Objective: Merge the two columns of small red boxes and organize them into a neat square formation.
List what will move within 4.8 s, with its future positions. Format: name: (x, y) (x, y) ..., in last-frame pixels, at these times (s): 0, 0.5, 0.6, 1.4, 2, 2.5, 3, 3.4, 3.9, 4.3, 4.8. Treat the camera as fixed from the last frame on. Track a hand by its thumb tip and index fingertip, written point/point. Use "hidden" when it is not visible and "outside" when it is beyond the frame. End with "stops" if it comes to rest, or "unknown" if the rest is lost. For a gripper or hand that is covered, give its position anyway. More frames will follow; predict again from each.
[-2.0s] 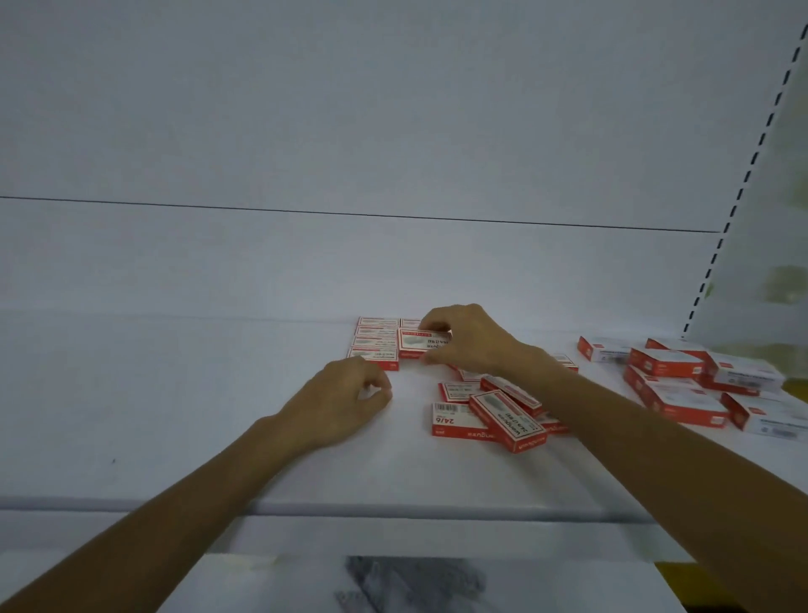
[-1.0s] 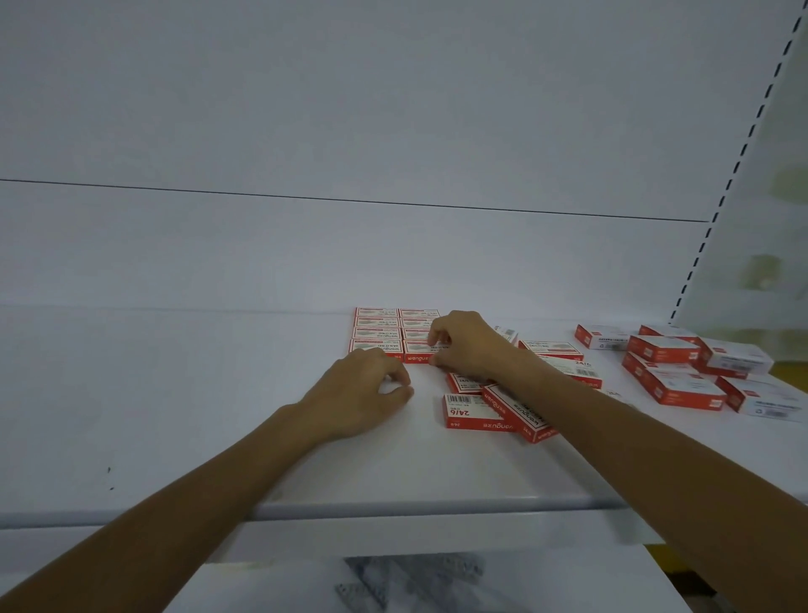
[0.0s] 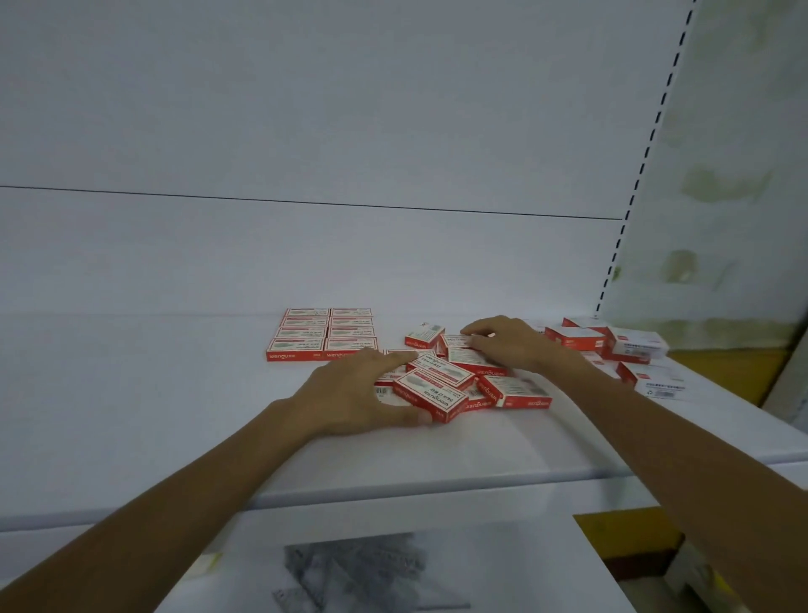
small red staple box: (457, 343) (483, 320) (479, 310) (317, 322) (294, 344) (277, 368) (289, 363) stops
small red staple box: (424, 335) (424, 335) (424, 335) (424, 335) (424, 335) (424, 335) (424, 335) (424, 335) (427, 330) (414, 322) (374, 319)
left hand: (432, 414)/(419, 347) (471, 396)/(444, 339) (468, 399)/(439, 339) (307, 321)/(316, 315) (269, 349)/(277, 340) (251, 375)/(255, 363) (282, 369)/(286, 356) (382, 356)/(385, 346) (410, 326)/(415, 321) (393, 329)/(396, 317) (370, 323)/(358, 282)
right hand: (466, 335)/(459, 329) (486, 315)/(481, 304) (482, 304)/(476, 292) (346, 327)/(329, 284) (309, 358)/(308, 325) (297, 370)/(305, 355) (306, 341)/(323, 344) (446, 305)/(446, 305) (429, 340)/(413, 320) (414, 313)/(416, 323) (376, 294)/(361, 298)

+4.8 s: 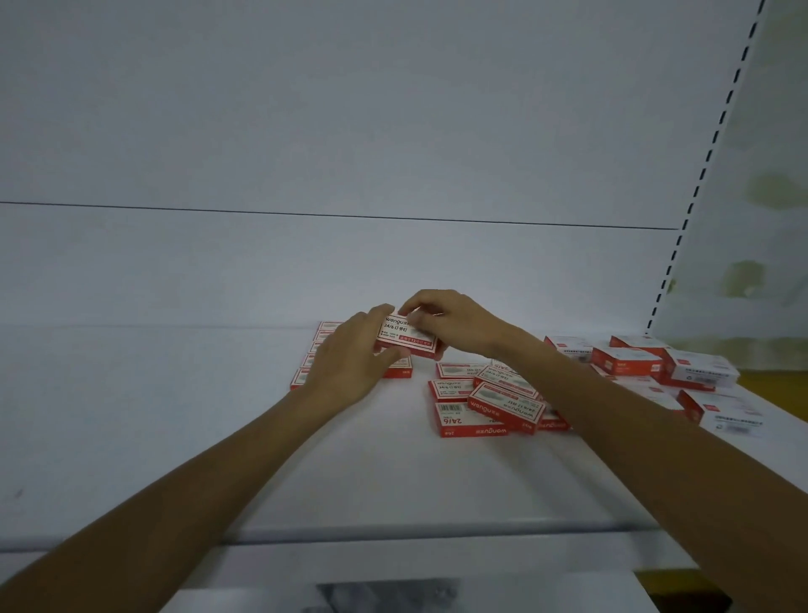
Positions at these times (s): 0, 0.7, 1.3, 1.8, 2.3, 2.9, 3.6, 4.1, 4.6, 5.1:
small red staple box: (409, 336) (344, 342) (366, 345) (380, 388) (380, 383) stops
small red staple box: (545, 377) (545, 377) (545, 377) (545, 377) (545, 377) (545, 377) (523, 363) (425, 345) (361, 326) (335, 331)
left hand: (405, 341)/(393, 298) (333, 338)/(334, 299) (343, 338)/(337, 330) (330, 397)/(338, 388) (339, 400)/(355, 392) (483, 374)/(480, 369) (497, 362)/(495, 362) (423, 358)/(413, 320) (371, 355)/(343, 275) (339, 341)/(324, 309)
right hand: (412, 311)/(396, 314) (350, 340)/(348, 309) (372, 364)/(374, 322) (387, 398)/(390, 366) (384, 382)/(396, 355) (526, 340)/(523, 337) (527, 359)/(517, 338) (435, 316)/(425, 340) (358, 314)/(343, 300) (323, 337)/(317, 323)

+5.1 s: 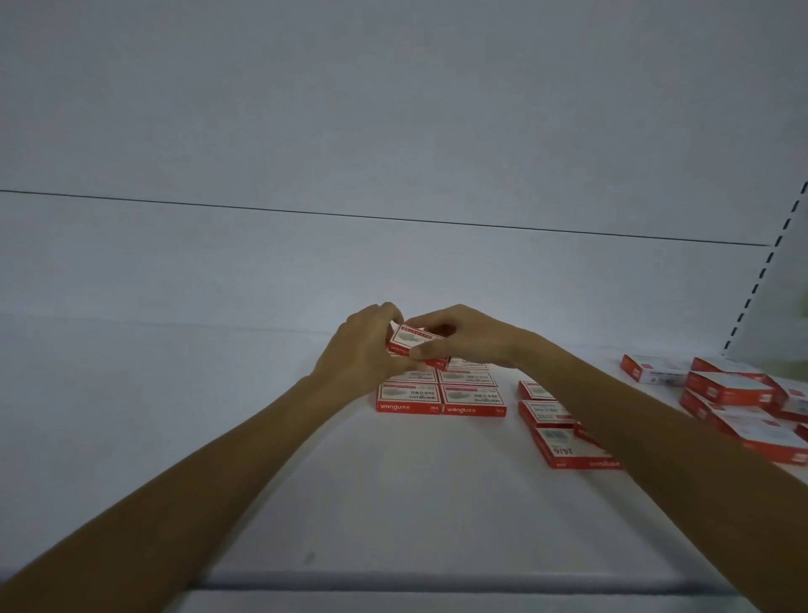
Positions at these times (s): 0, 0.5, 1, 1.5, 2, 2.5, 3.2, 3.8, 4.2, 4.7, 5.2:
small red staple box: (415, 343) (404, 338) (401, 330) stops
small red staple box: (608, 406) (608, 406) (608, 406) (608, 406) (608, 406) (608, 406) (614, 394) (583, 361) (520, 338) (476, 345) (451, 333)
left hand: (424, 354)/(404, 320) (388, 355)/(378, 361) (391, 354)/(376, 361) (388, 343)/(378, 347) (475, 349)/(471, 346) (609, 395)/(593, 376) (638, 401)/(593, 388) (592, 376)/(564, 328) (511, 345)/(488, 306) (454, 361)/(448, 362) (446, 374)/(440, 359)
right hand: (409, 350)/(397, 334) (402, 332)/(404, 335) (401, 331)/(409, 327) (405, 316)/(412, 315) (527, 315)/(528, 320) (619, 387)/(610, 385) (624, 396)/(586, 367) (582, 374)/(566, 338) (524, 350)/(515, 318) (476, 350)/(480, 337) (461, 338)/(465, 335)

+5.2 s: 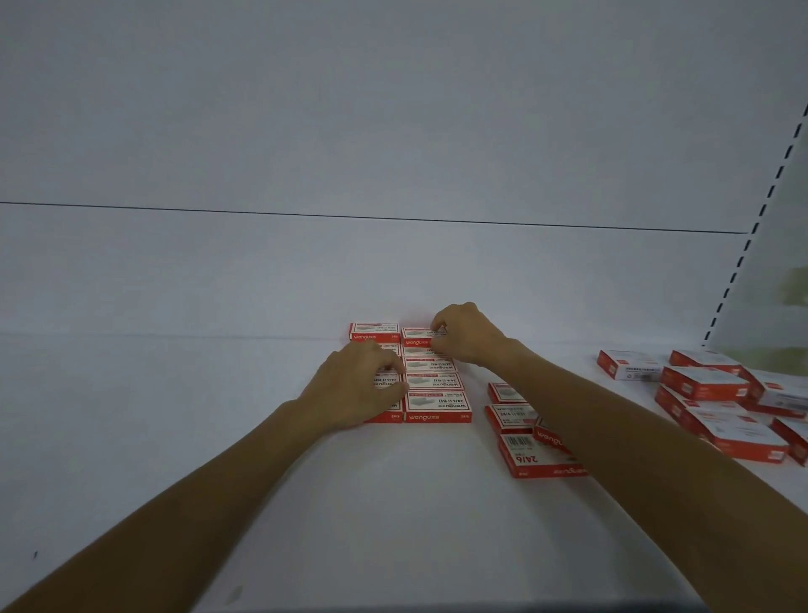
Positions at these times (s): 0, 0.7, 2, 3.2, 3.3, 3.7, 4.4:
small red staple box: (549, 436) (549, 436) (509, 388) (370, 344) stops
left hand: (410, 379)/(406, 363) (419, 369)/(415, 359) (483, 414)/(473, 372) (324, 400)/(322, 381) (324, 400)/(322, 381) (325, 401)/(321, 381) (513, 412)/(505, 392)
right hand: (431, 339)/(437, 336) (443, 328)/(450, 314) (529, 407)/(518, 370) (372, 346)/(381, 335) (374, 345)/(381, 336) (375, 344)/(385, 333) (578, 369)/(573, 354)

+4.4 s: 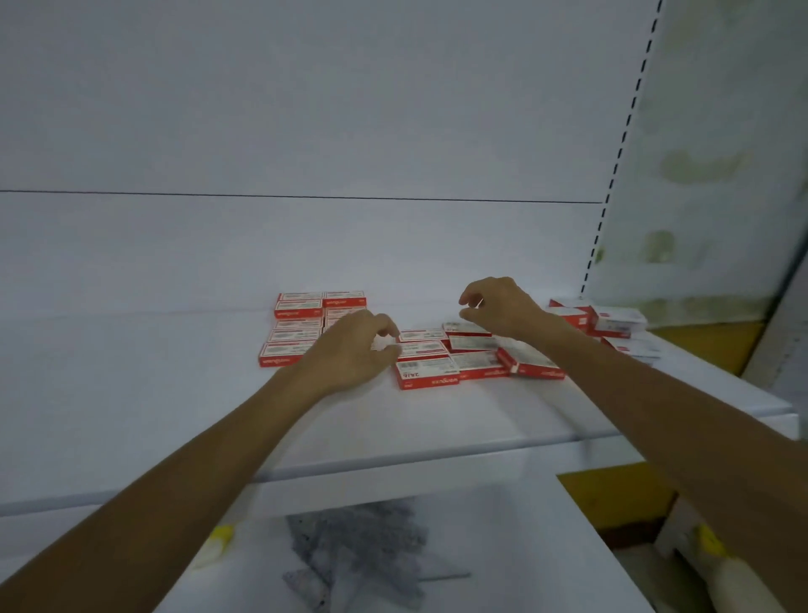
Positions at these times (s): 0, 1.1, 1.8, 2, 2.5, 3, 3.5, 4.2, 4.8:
small red staple box: (466, 330) (458, 307) (409, 319) (395, 321) (352, 302) (339, 309) stops
left hand: (402, 343)/(400, 331) (424, 314)/(415, 297) (405, 325)/(395, 292) (387, 329)/(378, 300) (255, 350)/(246, 343) (265, 349)/(262, 334) (266, 349)/(268, 325) (259, 340)/(262, 319) (515, 363)/(496, 336)
right hand: (461, 312)/(460, 302) (464, 286)/(472, 314) (417, 326)/(407, 296) (399, 330)/(391, 303) (356, 308)/(357, 291) (351, 309)/(352, 307) (350, 307)/(352, 306) (353, 299)/(362, 282) (527, 324)/(518, 332)

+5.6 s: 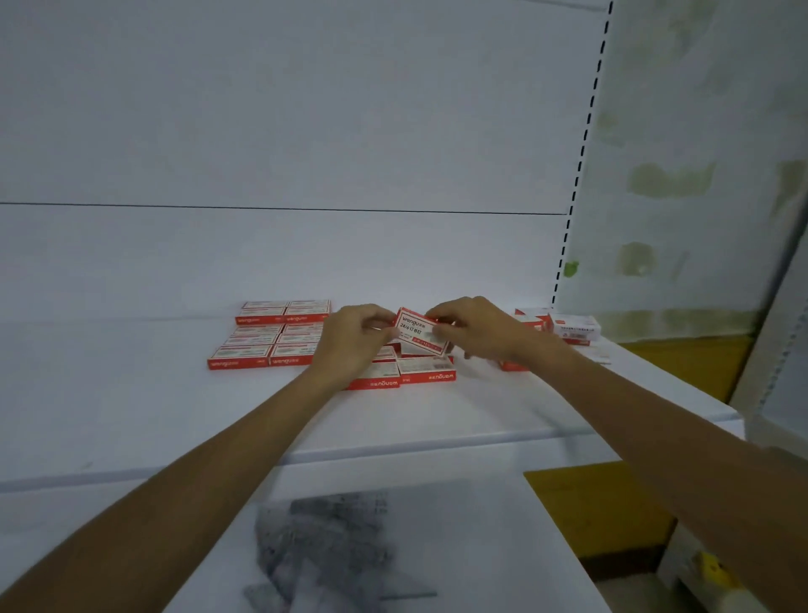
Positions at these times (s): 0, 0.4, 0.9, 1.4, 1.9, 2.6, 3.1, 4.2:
small red staple box: (423, 331) (350, 334) (282, 309) (246, 337) (233, 318) (239, 322) (235, 322) (249, 322)
left hand: (396, 327)/(395, 314) (339, 320)/(340, 298) (289, 315)/(293, 309) (231, 325)/(238, 328) (199, 320)/(218, 314) (204, 349)/(215, 342) (210, 343)/(216, 336) (395, 356)/(392, 342)
right hand: (430, 323)/(420, 319) (362, 330)/(348, 302) (290, 312)/(291, 280) (260, 347)/(258, 316) (246, 328)/(253, 303) (243, 322)/(259, 316) (246, 318)/(258, 316) (421, 352)/(424, 342)

